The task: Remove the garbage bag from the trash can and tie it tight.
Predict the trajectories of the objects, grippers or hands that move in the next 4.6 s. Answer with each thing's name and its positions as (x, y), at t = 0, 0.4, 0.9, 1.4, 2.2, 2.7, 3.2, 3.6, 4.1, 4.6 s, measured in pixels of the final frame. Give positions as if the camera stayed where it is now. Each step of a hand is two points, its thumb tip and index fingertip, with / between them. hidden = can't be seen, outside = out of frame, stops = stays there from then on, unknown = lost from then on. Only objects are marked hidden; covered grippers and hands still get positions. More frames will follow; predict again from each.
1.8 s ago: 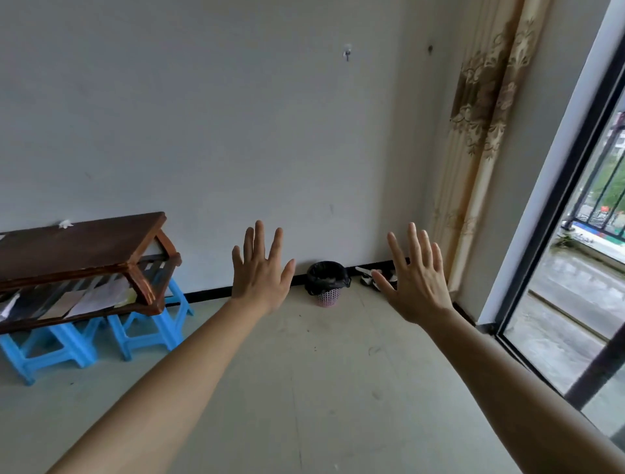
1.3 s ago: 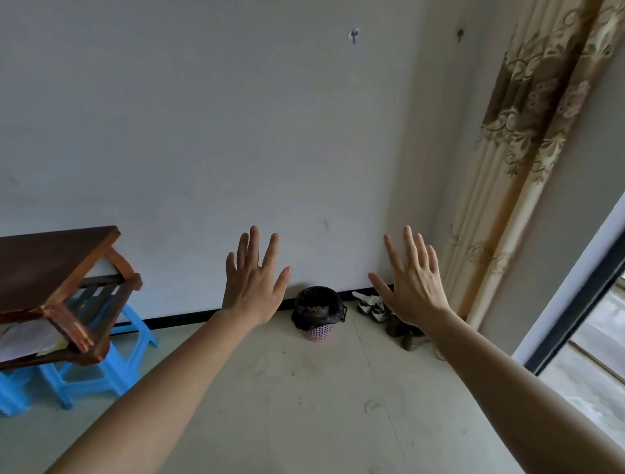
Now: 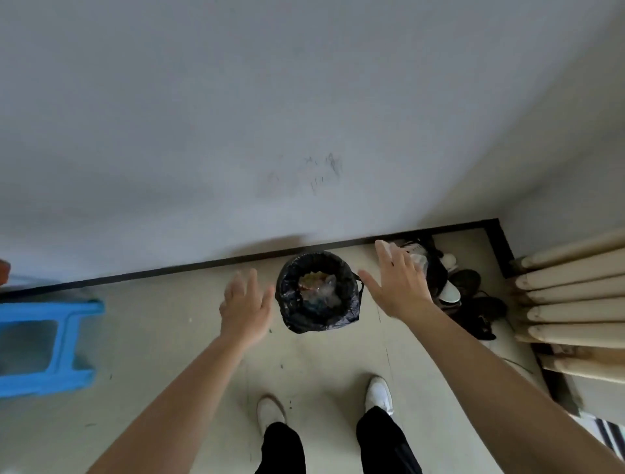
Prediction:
black plastic garbage bag: (318, 291) (318, 291) (318, 289) (313, 289) (325, 305) (310, 301) (313, 301) (307, 301) (303, 313) (225, 361)
left hand: (269, 287)/(252, 270) (266, 306)/(261, 307) (284, 312)/(290, 316) (284, 290)/(282, 289) (322, 302)/(325, 295) (274, 294)/(263, 302) (303, 328)/(271, 314) (289, 293)/(288, 292) (275, 302)/(254, 296) (161, 346)/(147, 346)
right hand: (362, 270)/(381, 241) (354, 301)/(371, 296) (357, 293)/(352, 301) (355, 279)/(345, 278) (347, 317)/(356, 322) (354, 293)/(358, 289) (336, 329)/(359, 302) (325, 291)/(327, 289) (321, 283)/(337, 281) (246, 292)/(249, 320)

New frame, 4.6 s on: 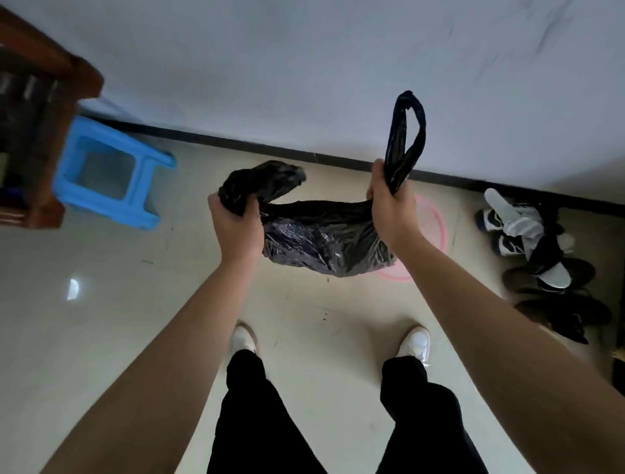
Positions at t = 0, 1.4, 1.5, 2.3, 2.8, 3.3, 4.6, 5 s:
black plastic garbage bag: (325, 236) (291, 249) (293, 250) (286, 252) (284, 252) (282, 256) (280, 250) (277, 250)
left hand: (252, 195)/(237, 189) (264, 215)/(269, 223) (270, 218)/(275, 227) (273, 219)/(271, 226) (272, 233)/(265, 228) (268, 226)/(269, 235) (261, 223)/(274, 230) (262, 228)/(264, 233)
right hand: (376, 161)/(369, 198) (305, 224)/(312, 230) (307, 224)/(314, 229) (284, 233)/(295, 233) (297, 223)/(299, 225) (283, 238)/(287, 228) (291, 228)/(294, 233) (290, 214)/(292, 207)

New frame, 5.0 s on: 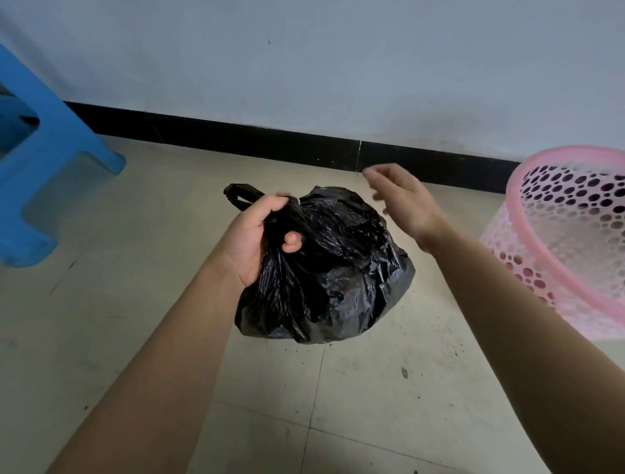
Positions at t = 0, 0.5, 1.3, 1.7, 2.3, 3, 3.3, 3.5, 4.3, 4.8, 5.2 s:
black plastic garbage bag: (325, 267) (326, 268) (325, 274) (330, 259) (334, 246) (336, 223) (324, 265) (321, 267) (328, 273) (329, 262) (330, 277)
left hand: (292, 204)/(296, 214) (279, 210)/(290, 199) (280, 221)/(274, 200) (246, 220)/(240, 201) (269, 202)/(284, 229) (299, 188)/(305, 194) (299, 226)/(298, 224) (292, 230)/(292, 231) (288, 224)/(298, 232) (286, 209)/(290, 224) (283, 212)/(285, 212)
right hand: (364, 173)/(360, 172) (332, 214)/(333, 220) (326, 207)/(325, 232) (413, 211)/(417, 231) (396, 161)/(379, 171) (378, 190)/(372, 197) (347, 228)/(350, 235) (342, 234)/(346, 235) (358, 255)/(352, 248) (354, 194)/(345, 199) (337, 221)/(340, 231)

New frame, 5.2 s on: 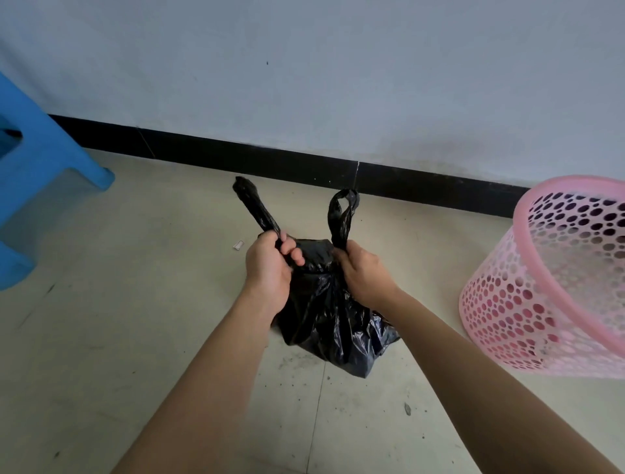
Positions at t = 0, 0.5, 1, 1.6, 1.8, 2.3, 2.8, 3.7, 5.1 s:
black plastic garbage bag: (330, 308) (330, 311) (327, 305) (331, 310) (331, 306) (335, 306) (333, 298) (333, 295) (316, 318)
left hand: (281, 238)/(283, 239) (308, 236)/(321, 245) (304, 256)/(309, 265) (321, 251)/(332, 254) (318, 244)/(323, 259) (323, 247)/(334, 255) (290, 226)/(295, 247) (325, 269)/(293, 260) (302, 248)/(307, 240)
right hand: (337, 248)/(339, 258) (322, 263)/(323, 268) (346, 251)/(338, 262) (330, 270)/(331, 278) (369, 232)/(357, 230) (350, 193)/(341, 205) (385, 201)/(375, 213) (352, 268)/(337, 231) (318, 290)/(335, 285)

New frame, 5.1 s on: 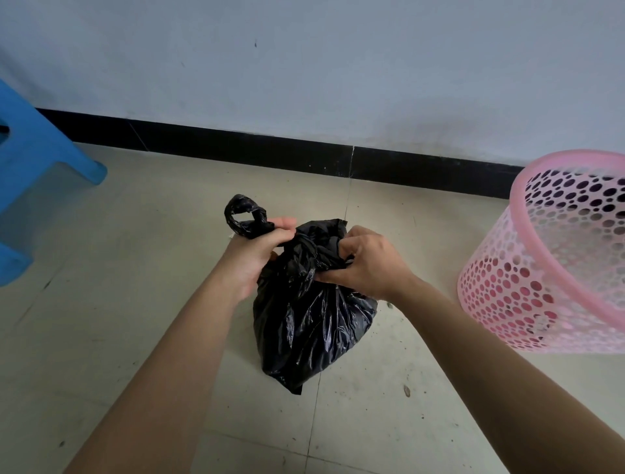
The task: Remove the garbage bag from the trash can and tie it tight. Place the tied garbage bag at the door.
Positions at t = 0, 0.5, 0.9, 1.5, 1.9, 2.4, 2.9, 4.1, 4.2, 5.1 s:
black plastic garbage bag: (312, 303) (314, 303) (321, 300) (318, 294) (320, 282) (325, 283) (329, 280) (269, 290) hidden hidden
left hand: (296, 233)/(301, 225) (292, 243)/(292, 239) (302, 236)/(311, 229) (303, 239)/(296, 227) (319, 224)/(313, 219) (268, 231)/(275, 250) (289, 265)/(288, 275) (44, 289)/(101, 355) unknown
right hand: (313, 275)/(330, 269) (317, 274)/(333, 271) (326, 271)/(339, 266) (356, 226)/(350, 233) (341, 227)/(338, 224) (356, 241)/(362, 238) (353, 268)/(358, 266) (300, 283)/(328, 291) unknown

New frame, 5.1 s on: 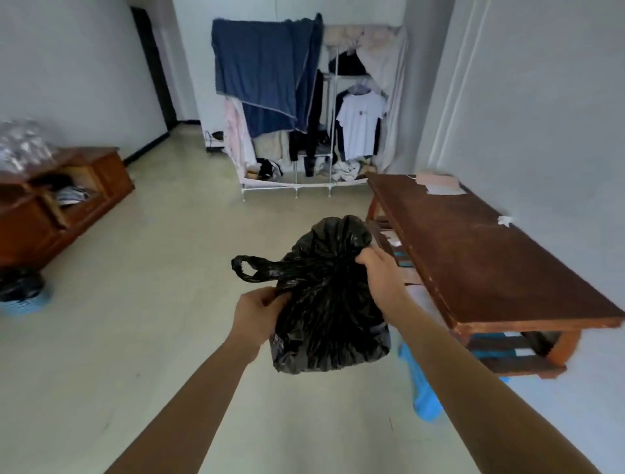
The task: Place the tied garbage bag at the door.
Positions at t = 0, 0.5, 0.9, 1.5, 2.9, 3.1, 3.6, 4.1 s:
black plastic garbage bag: (327, 296) (189, 235) (158, 168) (116, 132) (118, 94) (124, 95) (123, 86) (127, 81)
left hand: (290, 293)/(295, 300) (157, 233)/(160, 229) (132, 163)/(133, 162) (97, 127)/(99, 125) (108, 89)/(110, 91) (115, 90)/(117, 91) (114, 82)/(116, 83) (120, 78)/(121, 79)
right hand: (356, 257)/(358, 265) (210, 210)/(212, 214) (177, 154)/(179, 158) (129, 120)/(130, 121) (124, 88)/(124, 89) (130, 89)/(130, 90) (128, 82)/(128, 83) (132, 78)/(132, 78)

